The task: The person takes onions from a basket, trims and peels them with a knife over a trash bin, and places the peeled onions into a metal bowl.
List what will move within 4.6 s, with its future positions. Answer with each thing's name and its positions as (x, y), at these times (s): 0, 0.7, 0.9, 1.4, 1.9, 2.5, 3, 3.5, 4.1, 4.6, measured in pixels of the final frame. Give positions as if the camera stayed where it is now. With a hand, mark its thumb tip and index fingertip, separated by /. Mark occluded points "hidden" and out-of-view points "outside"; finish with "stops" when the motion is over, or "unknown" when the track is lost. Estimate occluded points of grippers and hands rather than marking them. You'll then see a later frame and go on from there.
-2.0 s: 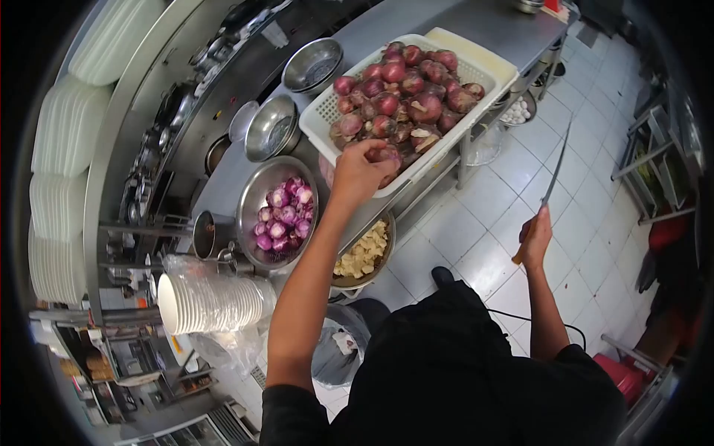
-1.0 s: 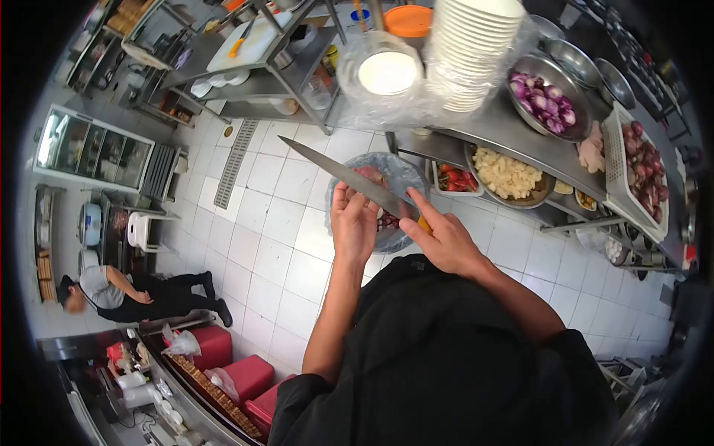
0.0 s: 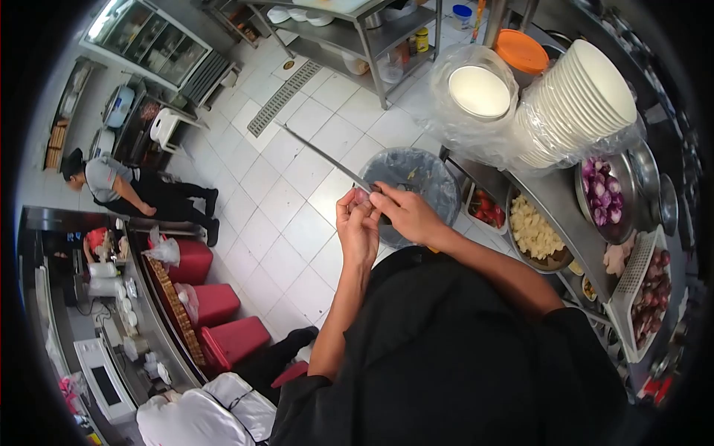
long knife with orange handle: (355, 178) (379, 178) (376, 179) (350, 188) (345, 199) (339, 198) (341, 188) (360, 191) (372, 180) (352, 181)
red onion: (363, 198) (355, 202) (349, 205) (352, 200) (366, 198) (367, 199) (369, 197) (367, 204) (353, 211) (353, 201)
left hand: (365, 199)/(354, 186) (343, 201)/(348, 188) (339, 204)/(345, 192) (344, 198)/(353, 186) (363, 205)/(365, 186) (368, 209)/(364, 187) (368, 207)/(363, 182) (371, 205)/(370, 190) (350, 214)/(350, 193) (352, 204)/(346, 194)
right hand: (378, 191)/(375, 179) (384, 173)/(388, 189) (381, 178)/(382, 185) (372, 202)/(381, 186) (380, 220)/(391, 197) (373, 219)/(384, 189) (375, 209)/(378, 189) (375, 195)/(376, 206) (379, 176)/(387, 196) (370, 197)/(378, 174)

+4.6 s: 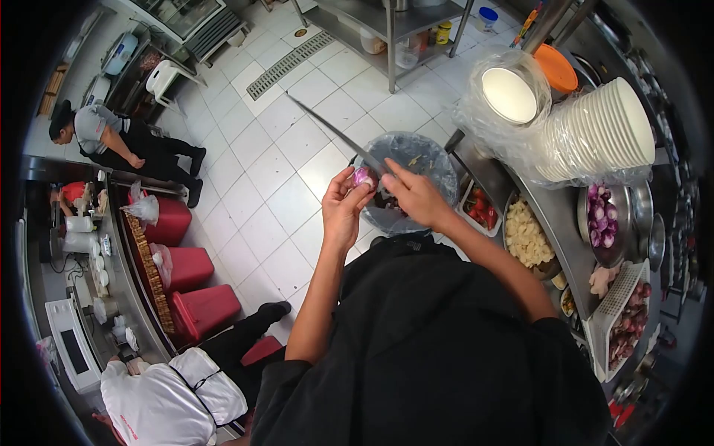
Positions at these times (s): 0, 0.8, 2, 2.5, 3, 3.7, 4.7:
long knife with orange handle: (366, 157) (354, 162) (388, 156) (374, 162) (377, 168) (395, 171) (349, 190)
red onion: (364, 178) (366, 181) (364, 186) (368, 184) (372, 187) (363, 198) (377, 194)
left hand: (363, 181)/(357, 170) (371, 182)/(366, 171) (361, 195)/(357, 172) (362, 187)/(360, 166) (366, 191)/(366, 170) (352, 198)/(361, 179) (370, 200)/(380, 191)
right hand: (386, 177)/(393, 155) (386, 186)/(386, 164) (398, 162)/(393, 156) (401, 175)/(390, 174) (401, 180)/(397, 202) (405, 173)/(393, 182) (393, 222)/(396, 187)

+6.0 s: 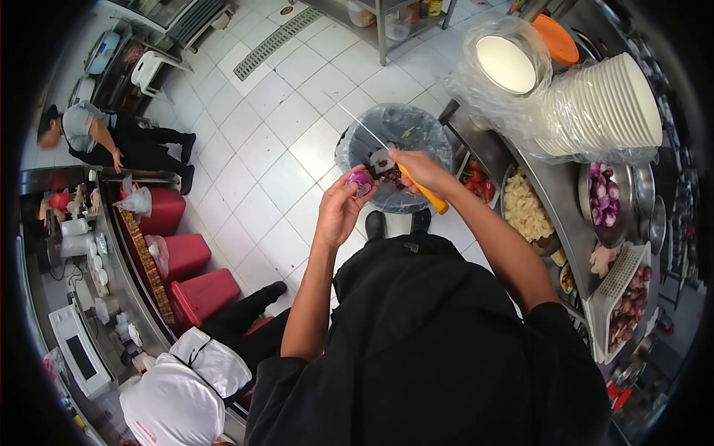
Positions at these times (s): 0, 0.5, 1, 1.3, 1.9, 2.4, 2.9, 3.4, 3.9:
long knife with orange handle: (385, 146) (363, 158) (357, 156) (372, 158) (377, 135) (332, 136) (335, 137) (375, 133) (375, 134)
red onion: (359, 181) (359, 171) (362, 172) (364, 175) (354, 165) (358, 152) (361, 155) (354, 168) (349, 162)
left hand: (353, 180)/(364, 163) (354, 169)/(356, 161) (366, 171)/(364, 161) (369, 174)/(362, 162) (361, 171)/(351, 149) (370, 163)/(358, 141) (371, 166)/(360, 153) (362, 178)/(346, 157) (342, 163)/(345, 151)
right hand: (392, 148)/(385, 156) (383, 170)/(382, 158) (384, 179)/(383, 158) (389, 170)/(382, 162) (389, 141)/(385, 134) (382, 168)/(384, 140) (382, 170)/(381, 139) (395, 137)/(383, 146) (386, 140)/(389, 133)

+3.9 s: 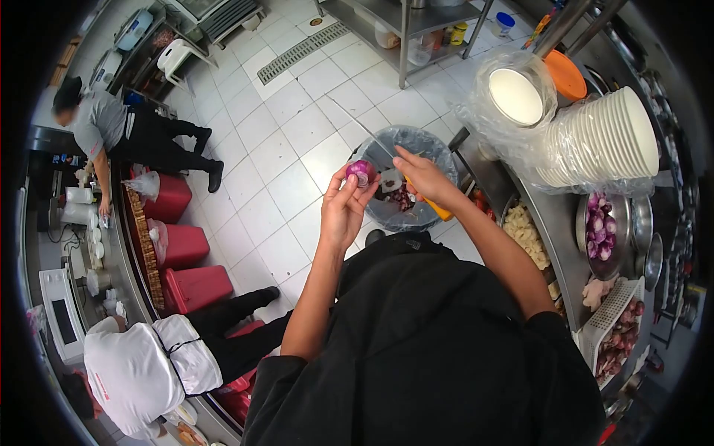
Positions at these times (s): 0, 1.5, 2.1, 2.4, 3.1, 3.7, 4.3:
long knife with orange handle: (386, 151) (391, 148) (373, 145) (350, 158) (382, 152) (386, 154) (352, 157)
red onion: (359, 173) (361, 176) (368, 174) (376, 168) (370, 180) (367, 181) (374, 175)
left hand: (353, 173)/(357, 162) (350, 176)/(359, 160) (364, 174)/(365, 158) (373, 175)/(374, 159) (365, 180)/(366, 161) (359, 181)/(366, 162) (371, 178)/(375, 162)
right hand: (396, 157)/(400, 152) (400, 154)/(395, 162) (394, 166)/(401, 150) (388, 188)/(394, 160) (402, 162)/(394, 182) (396, 158)/(399, 149) (391, 185)/(394, 159)

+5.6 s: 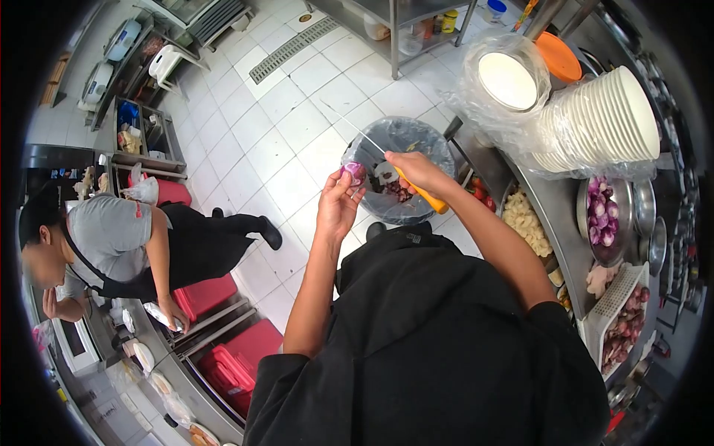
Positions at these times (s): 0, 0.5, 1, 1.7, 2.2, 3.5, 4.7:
long knife with orange handle: (382, 152) (361, 146) (348, 156) (378, 154) (379, 143) (372, 142) (450, 200)
red onion: (353, 174) (362, 171) (362, 169) (364, 170) (349, 165) (349, 176) (384, 170)
left hand: (343, 171)/(347, 161) (360, 168)/(354, 161) (362, 168)/(352, 162) (360, 169)/(353, 159) (336, 164)/(346, 153) (340, 177)/(346, 156) (381, 168)/(391, 152)
right hand: (388, 149)/(391, 168) (380, 162)/(392, 145) (376, 177)/(381, 151) (386, 159)/(379, 160) (387, 144)/(386, 162) (384, 141)/(382, 164) (454, 215)/(468, 206)

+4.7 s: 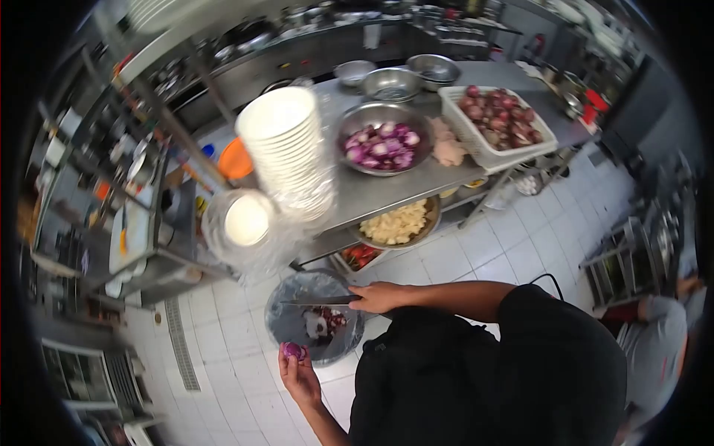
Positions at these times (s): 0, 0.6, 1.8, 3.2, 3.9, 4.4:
long knife with orange handle: (339, 300) (430, 255) (455, 232) (288, 359) (276, 353) (281, 336)
red onion: (293, 351) (390, 165) hidden hidden hidden hidden
small dark red onion: hidden hidden (473, 114) (270, 359) (288, 363) (287, 371)
left hand: (290, 354)/(282, 340) (401, 168)/(387, 152) (476, 118)/(477, 105) (267, 363)/(262, 357) (283, 369)/(274, 359) (274, 379)/(272, 363)
right hand: (351, 302)/(351, 282) (444, 260)/(439, 250) (472, 236)/(457, 230) (323, 357)/(313, 333) (278, 343)/(296, 351) (281, 333)/(282, 328)

